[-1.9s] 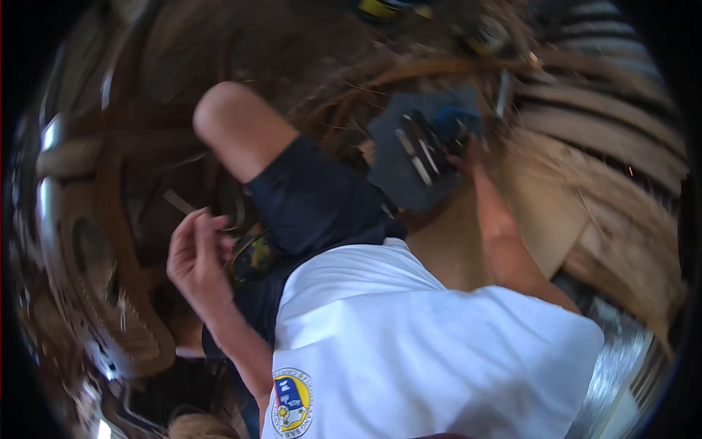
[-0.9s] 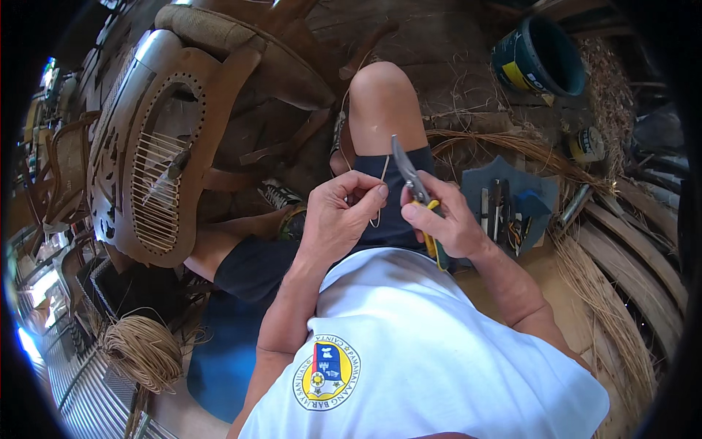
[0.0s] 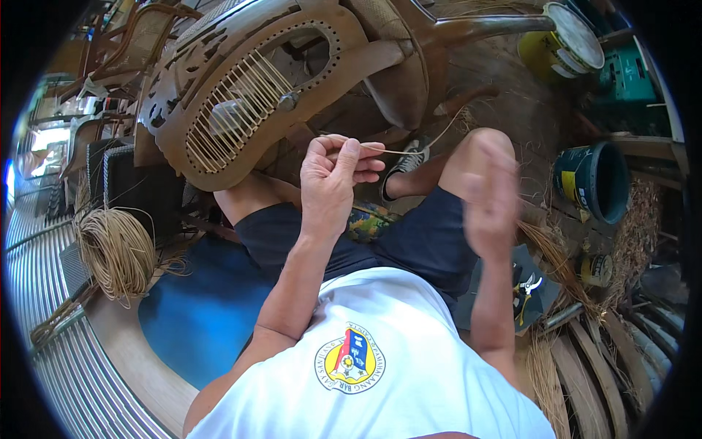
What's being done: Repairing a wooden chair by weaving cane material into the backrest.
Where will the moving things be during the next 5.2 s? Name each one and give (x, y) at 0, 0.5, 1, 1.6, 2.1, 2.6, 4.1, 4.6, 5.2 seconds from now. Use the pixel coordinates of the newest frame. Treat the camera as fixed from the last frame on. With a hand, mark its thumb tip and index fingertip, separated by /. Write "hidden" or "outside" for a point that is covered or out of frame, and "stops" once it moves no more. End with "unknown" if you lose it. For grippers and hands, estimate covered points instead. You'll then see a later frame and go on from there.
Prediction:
long thin cane strand: (400, 153) (330, 176) (329, 169) (336, 167) (341, 190) (348, 193) (381, 166) (366, 189) (324, 190)
left hand: (349, 136)/(351, 141) (234, 196)/(235, 199) (217, 200)/(216, 204) (215, 200)/(213, 204) (184, 250)/(184, 253) (196, 258)/(196, 261) (226, 222)/(218, 235) (166, 286)/(161, 292) (313, 242)/(304, 175)
right hand: (473, 179)/(489, 149) (444, 154)/(450, 155) (449, 144)/(456, 147) (478, 138)/(485, 141) (502, 137)/(509, 141) (497, 131)/(501, 137) (505, 141)/(506, 141) (538, 130)/(546, 132) (361, 194)/(373, 188)

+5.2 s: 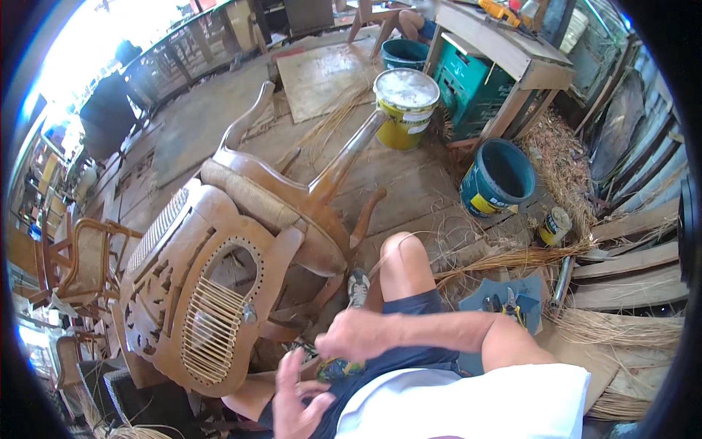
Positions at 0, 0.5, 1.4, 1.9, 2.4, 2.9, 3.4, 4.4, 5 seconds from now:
long thin cane strand: (307, 362) (339, 321) (303, 340) (330, 345) (341, 321) (361, 311) (343, 308) (325, 295) (337, 342)
left hand: (323, 399)/(287, 360) (295, 422)/(300, 423) (311, 389)/(287, 365) (329, 370)/(332, 369) (347, 344)/(353, 344) (359, 342)/(363, 341) (343, 341)/(348, 341) (290, 403)/(294, 403) (329, 349)/(336, 353)
right hand: (333, 350)/(338, 341) (377, 246)/(381, 242) (333, 355)/(336, 344) (332, 326)/(338, 320) (334, 297)/(336, 287) (367, 266)/(364, 265) (374, 287)/(364, 264) (422, 146)/(425, 141) (338, 322)/(331, 320)

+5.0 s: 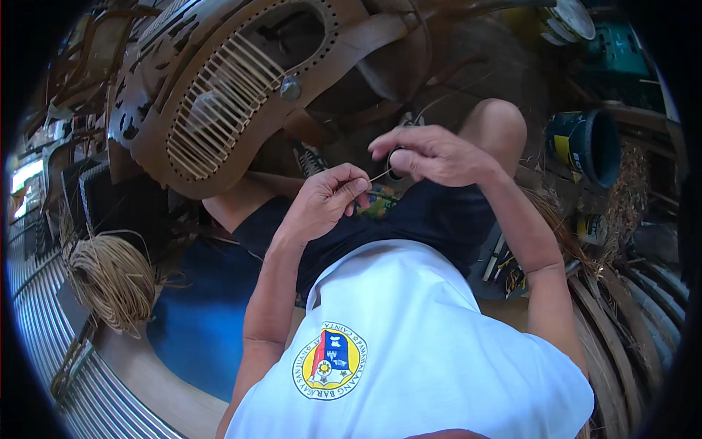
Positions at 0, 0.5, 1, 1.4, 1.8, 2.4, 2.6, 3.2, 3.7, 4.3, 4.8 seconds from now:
long thin cane strand: (380, 176) (386, 160) (424, 123) (372, 180) (337, 151) (322, 182) (373, 177) (486, 173) (479, 187) (526, 216) (475, 210)
knife with pale handle: (494, 259) (494, 259) (494, 259) (494, 259) (494, 259) (494, 259) (494, 259) (494, 259) (498, 246) (508, 250) (518, 218)
left hand: (365, 179)/(369, 188) (317, 217)/(319, 221) (335, 201)/(336, 207) (353, 190)/(355, 194) (199, 284)/(202, 286) (250, 266)/(243, 208) (392, 195)/(393, 173) (452, 195)/(450, 198) (461, 206)/(456, 207) (498, 225)/(499, 220) (463, 219)/(455, 220)
right hand: (398, 152)/(386, 144) (469, 103)/(472, 101) (539, 67)/(546, 53) (392, 173)/(389, 165) (465, 75)/(462, 72) (419, 174)/(425, 173) (402, 184)/(410, 183) (589, 155)/(596, 155) (484, 255)/(491, 251) (505, 244)/(489, 242) (519, 198)/(494, 185)

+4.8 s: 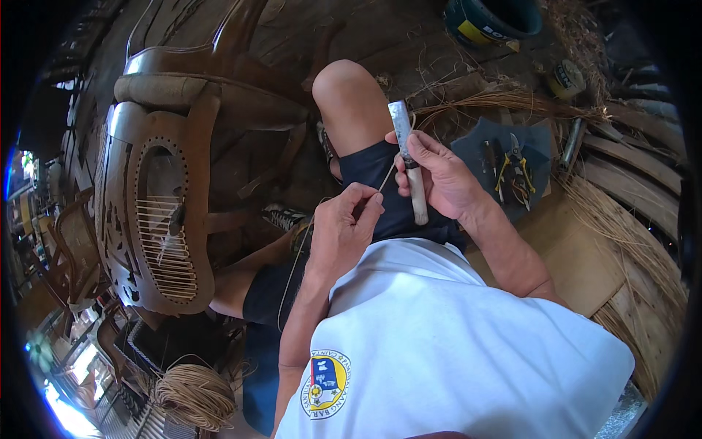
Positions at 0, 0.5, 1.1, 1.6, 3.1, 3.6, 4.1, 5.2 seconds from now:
long thin cane strand: (386, 179) (393, 169) (299, 129) (258, 207) (215, 251) (402, 55) (320, 175) (389, 87)
knife with pale handle: (409, 162) (414, 182) (503, 187) (477, 172) hidden (475, 181) stops
blue sponge: (533, 157) (533, 157) (533, 157) (533, 157) (533, 157) (533, 157) (529, 151) (488, 69)
left hand: (379, 197)/(377, 201) (385, 189)/(381, 193) (308, 150)/(309, 157) (234, 226)/(239, 224) (179, 387)/(178, 385) (198, 319)/(200, 309) (320, 219)/(325, 219) (435, 43)/(446, 47)
right hand: (421, 130)/(390, 140) (411, 147)/(400, 165) (500, 141)/(482, 188) (470, 182)/(482, 176) outside outside (528, 157)/(533, 140) (494, 59)/(490, 48)

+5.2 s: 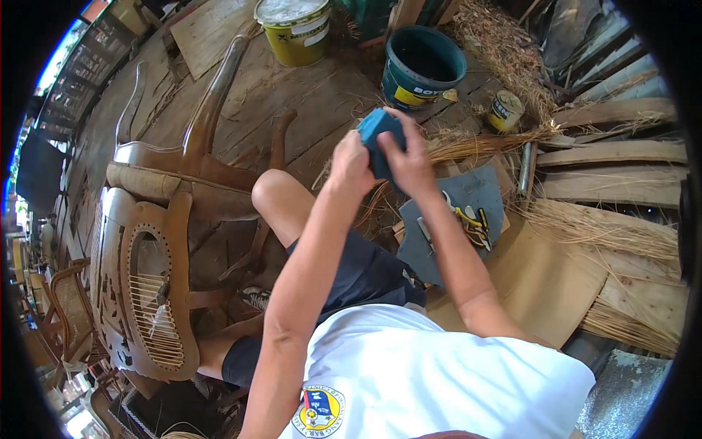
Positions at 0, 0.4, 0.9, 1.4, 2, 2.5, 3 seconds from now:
long thin cane strand: (322, 173) (368, 122) (363, 132) (311, 230) (227, 318) (168, 388) (189, 354)
blue sponge: (382, 140) (374, 142) (367, 155) (418, 122) (469, 174) hidden hidden
left hand: (354, 124)/(365, 125) (363, 122)/(364, 137) (360, 157)/(356, 164) (194, 382)/(194, 387) (138, 398)/(139, 400) (162, 404)/(161, 404) outside
right hand: (404, 124)/(404, 113) (386, 126)/(380, 124) (362, 142)/(361, 133) (426, 104)/(420, 109) (462, 174)/(470, 172) (304, 182)/(298, 162) (247, 212)/(254, 211)

